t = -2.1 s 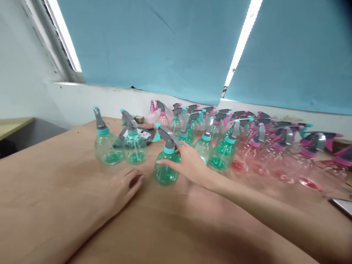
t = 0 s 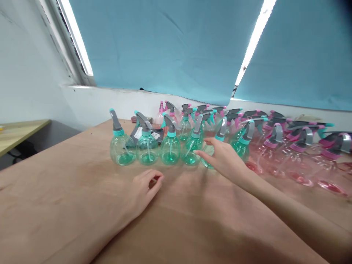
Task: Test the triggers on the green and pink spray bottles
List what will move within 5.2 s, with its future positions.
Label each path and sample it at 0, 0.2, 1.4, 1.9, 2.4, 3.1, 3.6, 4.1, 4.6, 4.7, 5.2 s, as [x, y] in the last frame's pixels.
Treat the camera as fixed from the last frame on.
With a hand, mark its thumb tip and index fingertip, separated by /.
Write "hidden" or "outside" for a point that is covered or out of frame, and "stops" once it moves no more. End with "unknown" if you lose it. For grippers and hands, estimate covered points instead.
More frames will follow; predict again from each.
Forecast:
green spray bottle with grey trigger head: [193, 146] [193, 146] [201, 172] [235, 190] [268, 194] [292, 195] [310, 192] [306, 187] [307, 187] [310, 188] [311, 190]
left hand: [161, 178]/[163, 181] [161, 176]/[162, 181] [170, 181]/[169, 183] [219, 212]/[213, 184] [277, 224]/[257, 179] [291, 228]/[267, 179] [249, 196]/[246, 178] [246, 196]/[247, 182] stops
right hand: [197, 150]/[203, 141] [191, 146]/[201, 133] [201, 177]/[203, 163] [243, 202]/[234, 182] [289, 208]/[275, 190] [295, 171]/[281, 154] [300, 174]/[284, 156] [294, 167]/[280, 147] [299, 174]/[286, 155] [301, 175]/[291, 162] [302, 176]/[285, 155]

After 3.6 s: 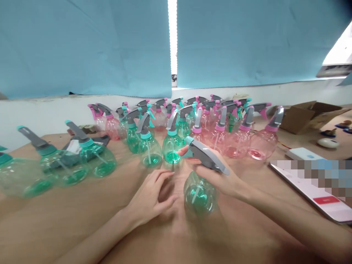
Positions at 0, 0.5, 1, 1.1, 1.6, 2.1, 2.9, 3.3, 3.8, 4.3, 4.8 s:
green spray bottle with grey trigger head: [201, 185] [206, 178] [206, 177] [207, 178] [205, 180] [204, 180] [204, 181] [204, 181] [204, 181] [204, 181] [207, 182]
right hand: [196, 168]/[181, 153] [197, 160]/[185, 142] [203, 165]/[187, 150] [203, 166]/[191, 156] [201, 168]/[184, 151] [189, 166]/[180, 142] [196, 166]/[185, 157] [197, 166]/[183, 151] [195, 167]/[182, 148] [199, 168]/[184, 152] [203, 169]/[197, 165]

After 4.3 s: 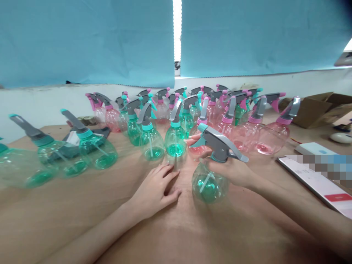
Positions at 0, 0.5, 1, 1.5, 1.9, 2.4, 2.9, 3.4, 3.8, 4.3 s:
right hand: [205, 162]/[189, 144] [209, 163]/[203, 159] [208, 164]/[189, 143] [206, 162]/[191, 140] [207, 162]/[190, 137] [206, 160]/[191, 142] [207, 162]/[190, 139] [207, 162]/[193, 148] [208, 162]/[204, 152] [207, 162]/[193, 138]

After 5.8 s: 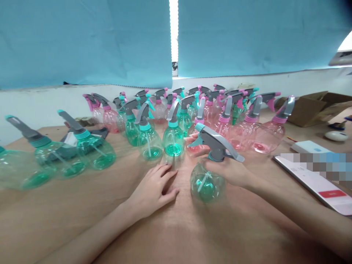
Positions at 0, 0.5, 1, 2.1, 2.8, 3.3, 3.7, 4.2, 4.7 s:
right hand: [204, 163]/[189, 134] [205, 162]/[188, 140] [203, 160]/[198, 153] [203, 160]/[187, 135] [201, 159]/[186, 133] [204, 160]/[196, 149] [204, 160]/[187, 139] [203, 161]/[187, 135] [201, 160]/[186, 136]

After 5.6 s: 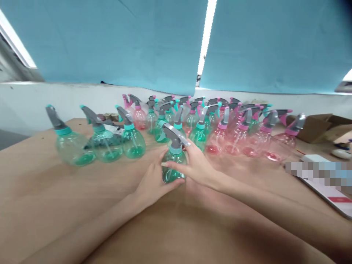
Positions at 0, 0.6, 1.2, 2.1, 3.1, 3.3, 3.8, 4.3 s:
green spray bottle with grey trigger head: [174, 161] [157, 148] [154, 141] [153, 139] [155, 136] stops
green spray bottle with grey trigger head: [178, 132] [178, 132] [178, 132] [178, 132] [178, 132] [176, 140] [194, 163] [229, 173]
right hand: [165, 163]/[169, 140] [149, 147]/[158, 137] [147, 139]/[156, 126] [149, 142]/[155, 125] [169, 138]/[181, 127] [168, 139]/[179, 132] [197, 172]/[194, 158] [223, 160]/[219, 139]

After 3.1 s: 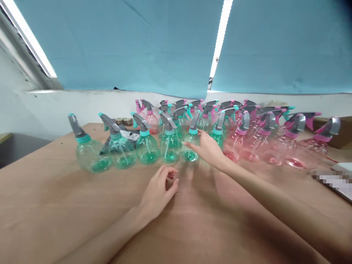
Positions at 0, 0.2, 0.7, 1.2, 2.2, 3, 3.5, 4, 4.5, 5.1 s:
green spray bottle with grey trigger head: [191, 144] [191, 145] [215, 171] [257, 183] hidden [261, 169] [260, 169] [259, 170] [262, 169] [263, 170]
left hand: [175, 180]/[177, 176] [175, 178]/[176, 175] [218, 195]/[206, 162] [266, 217]/[242, 168] [226, 194]/[222, 175] unknown
right hand: [185, 143]/[196, 132] [184, 144]/[194, 137] [222, 182]/[215, 166] [252, 170]/[244, 146] unknown

